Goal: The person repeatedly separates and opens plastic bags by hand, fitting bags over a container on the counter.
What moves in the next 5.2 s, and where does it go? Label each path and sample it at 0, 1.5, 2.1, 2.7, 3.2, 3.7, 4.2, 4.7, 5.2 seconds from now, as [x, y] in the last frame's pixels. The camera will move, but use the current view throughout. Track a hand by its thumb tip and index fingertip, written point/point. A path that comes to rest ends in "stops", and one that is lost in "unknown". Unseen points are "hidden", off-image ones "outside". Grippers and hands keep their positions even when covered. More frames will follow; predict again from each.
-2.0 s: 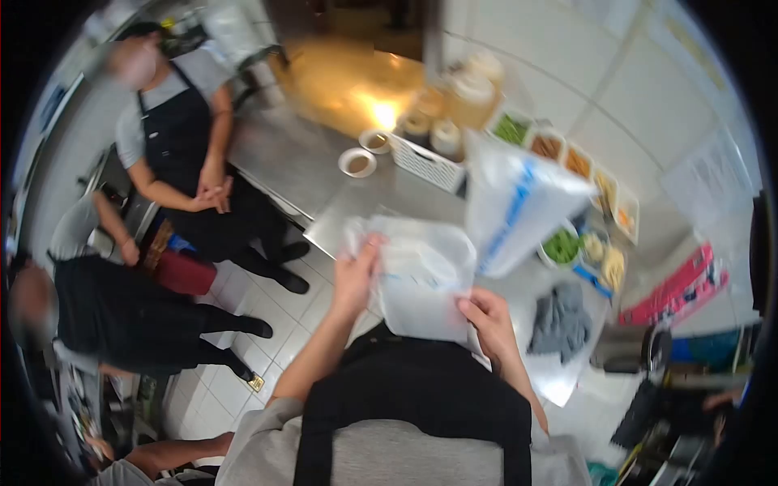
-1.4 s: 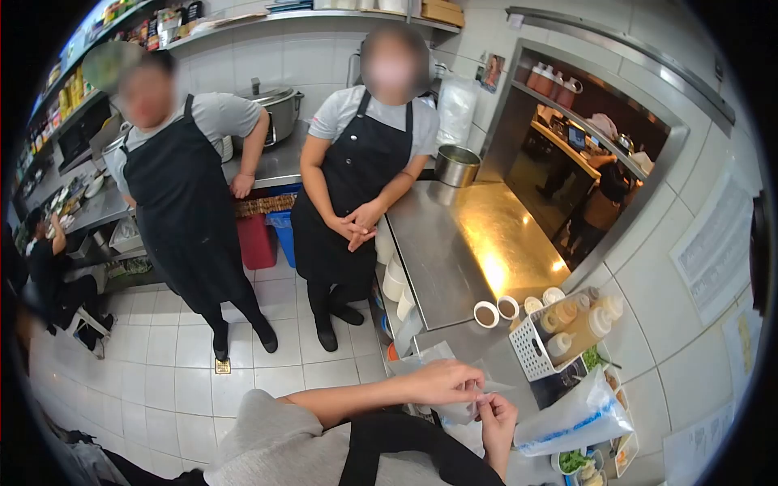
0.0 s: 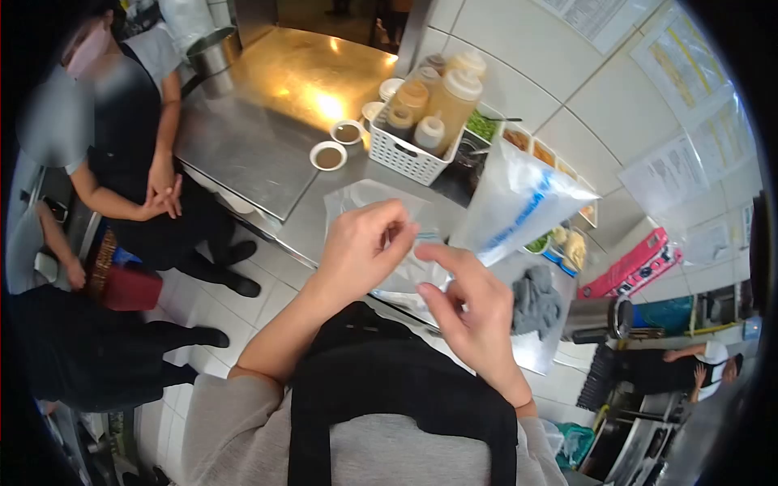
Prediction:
clear plastic bag with blue print: [395, 243] [576, 280] [514, 206] stops
clear plastic bag with blue print: hidden hidden hidden hidden hidden [459, 294] [505, 369] [506, 360] [521, 344]
left hand: [412, 223]/[397, 230] [556, 172]/[550, 184] [459, 218]/[462, 226] [452, 236]/[459, 236] [396, 251]/[393, 243] [428, 288]/[443, 274] [528, 379]/[548, 319] [532, 321]/[529, 327] [524, 299]/[525, 306]
right hand: [421, 290]/[431, 253] [635, 222]/[623, 222] [502, 234]/[497, 235] [511, 256]/[506, 249] [528, 307]/[534, 301] [497, 304]/[502, 301] [514, 345]/[519, 344] [521, 381]/[527, 370] [562, 381]/[544, 363]

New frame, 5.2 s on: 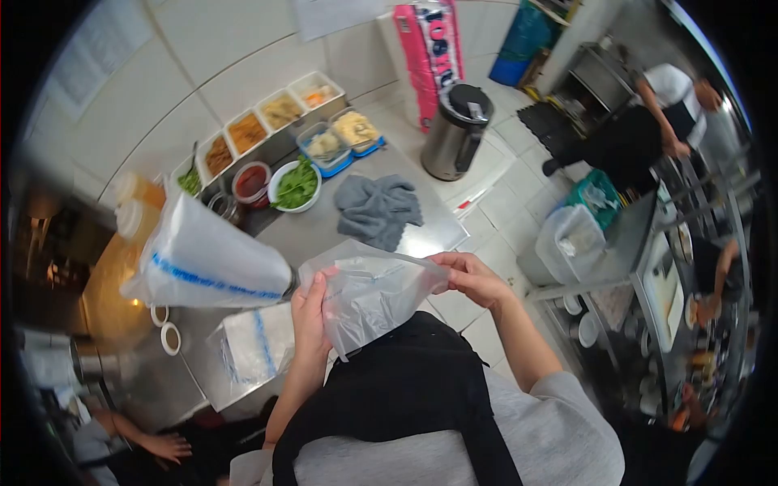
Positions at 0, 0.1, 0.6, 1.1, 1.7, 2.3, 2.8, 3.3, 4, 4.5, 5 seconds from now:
clear plastic bag with blue print: [368, 292] [357, 298] [312, 300] [244, 390] [219, 346] [144, 441] [191, 271] [209, 256] [196, 269] stops
left hand: [314, 270]/[331, 264] [308, 279]/[323, 272] [273, 331]/[260, 313] [314, 310]/[311, 310] [292, 324]/[287, 323] [183, 374]/[192, 368] [194, 261]/[204, 258] [231, 257]/[240, 258] [264, 312]/[256, 309] [295, 341]/[281, 323] [288, 335]/[271, 327]
right hand: [452, 261]/[428, 256] [455, 248]/[416, 255] [390, 247]/[393, 250] [331, 295]/[339, 284] [302, 243]/[304, 242] [237, 258]/[246, 251] [215, 216]/[213, 227] [249, 235]/[247, 240] [310, 269]/[303, 252] [313, 277]/[312, 272] [282, 331]/[275, 329]

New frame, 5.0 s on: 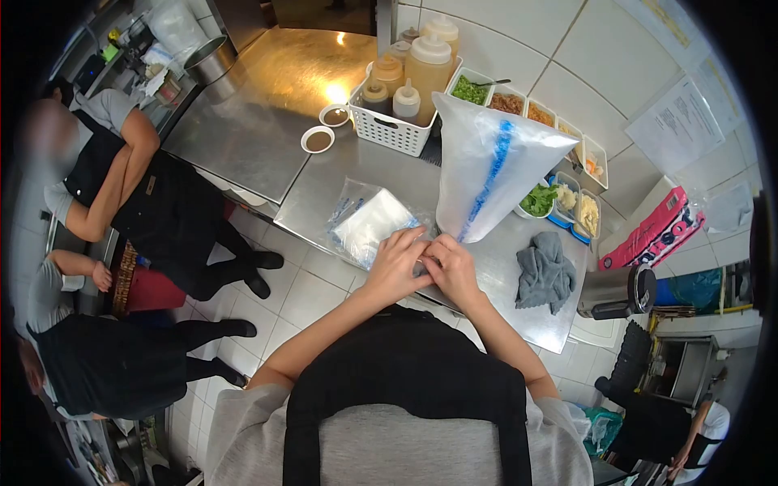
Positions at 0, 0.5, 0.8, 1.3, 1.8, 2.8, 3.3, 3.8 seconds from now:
clear plastic bag with blue print: hidden [516, 274] [556, 303] [429, 239] [418, 239] [486, 255] [531, 286] [498, 173]
left hand: [430, 265]/[429, 245] [423, 232]/[422, 225] [515, 260]/[516, 229] [378, 192]/[399, 200] [388, 225]/[383, 204] [445, 252]/[457, 236] [475, 161]/[471, 181] [455, 170]/[459, 176]
right hand: [429, 257]/[428, 251] [568, 261]/[563, 262] [553, 241]/[549, 253] [489, 281]/[469, 265] [436, 255]/[446, 264] [475, 282]/[477, 276] [595, 191]/[590, 199] [514, 186]/[514, 192]

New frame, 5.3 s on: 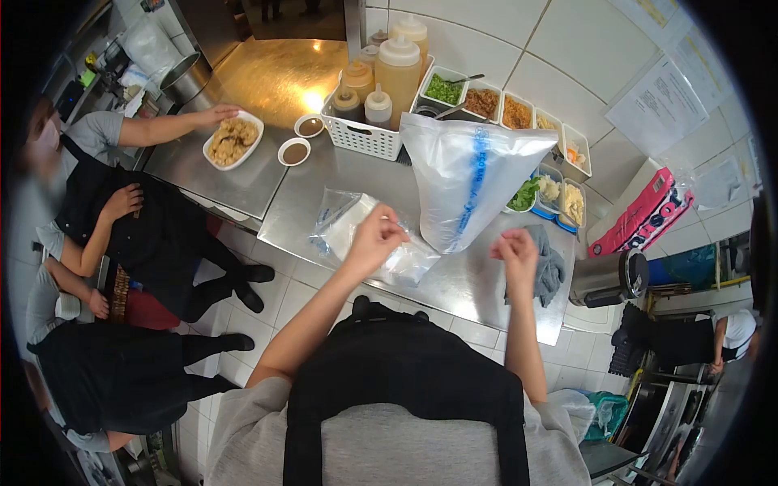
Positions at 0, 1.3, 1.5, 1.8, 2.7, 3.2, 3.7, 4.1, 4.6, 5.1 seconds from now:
clear plastic bag with blue print: hidden [510, 268] [502, 288] [452, 277] [339, 298] [338, 296] [359, 299] [412, 325] [467, 321] [484, 320]
left hand: [400, 233]/[394, 219] [413, 265]/[421, 249] [461, 286]/[468, 245] [440, 246]/[443, 243] [281, 152]/[268, 138] [339, 287]/[339, 282] [331, 281]/[326, 276] [399, 310]/[393, 303] [461, 318]/[454, 313] [473, 293]/[470, 279]
right hand: [496, 240]/[503, 231] [554, 246]/[549, 247] [523, 241]/[523, 247] [498, 252]/[480, 231] [381, 284]/[381, 288] [354, 278]/[360, 273] [381, 277]/[385, 276] [410, 299]/[419, 289] [465, 263]/[470, 263] [523, 299]/[529, 279]

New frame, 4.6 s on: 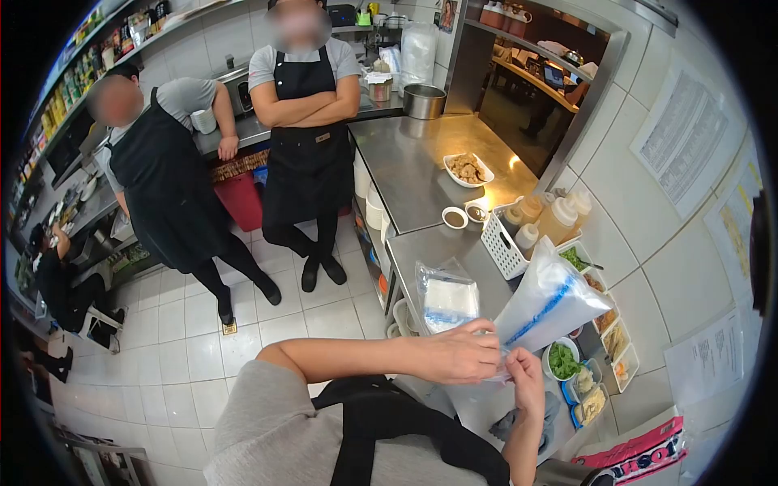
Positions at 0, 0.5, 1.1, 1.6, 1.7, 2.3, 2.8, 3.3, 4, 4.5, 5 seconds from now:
clear plastic bag with blue print: [477, 389] [489, 386] [473, 385] [526, 354] [539, 352] [566, 326] [547, 316] stops
left hand: [480, 375]/[481, 366] [501, 363]/[509, 351] [473, 365]/[471, 354] [517, 331]/[508, 339] [543, 300]/[537, 310] [532, 271]/[538, 284] [509, 305]/[505, 312] [512, 315]/[508, 316] [490, 346]/[491, 340] [486, 344]/[486, 332] [451, 353]/[468, 335]
right hand: [505, 357]/[507, 361] [526, 393]/[539, 382] [532, 389]/[539, 387] [563, 384]/[561, 383] [595, 362]/[590, 363] [583, 312]/[576, 313] [547, 336]/[538, 336] [541, 320]/[528, 316] [524, 368]/[524, 362] [520, 372]/[524, 368] [526, 418]/[530, 418]

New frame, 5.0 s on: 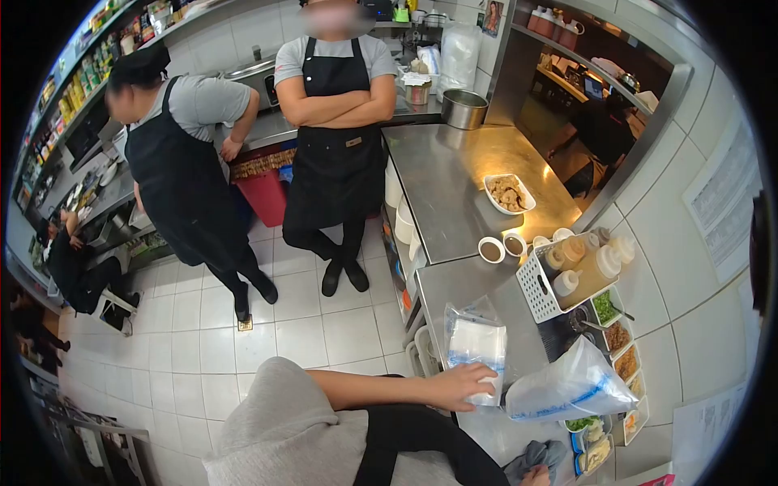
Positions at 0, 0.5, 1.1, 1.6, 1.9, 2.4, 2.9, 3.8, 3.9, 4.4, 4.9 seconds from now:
clear plastic bag with blue print: hidden hidden hidden hidden hidden [498, 412] [490, 433] [462, 423] [459, 421] [460, 422] [446, 419]
green leaf garnish: hidden hidden hidden hidden hidden hidden hidden hidden hidden [628, 410] [601, 425]
left hand: [471, 404]/[491, 390] [465, 392]/[488, 371] [461, 399]/[494, 371] [471, 386]/[487, 367] [469, 392]/[492, 376] [475, 384]/[499, 370] [500, 440]/[550, 401] [474, 405]/[482, 402] [470, 401]/[478, 399] [473, 401]/[479, 397] [459, 399]/[464, 394]
right hand: [531, 466]/[535, 465] [484, 383]/[484, 374] [486, 383]/[488, 382] [482, 380]/[486, 377] [484, 391]/[488, 387] [515, 429]/[516, 431] [521, 440]/[518, 436] [584, 397]/[585, 398] [592, 397]/[592, 399] [638, 416]/[635, 416] [619, 429]/[619, 427]

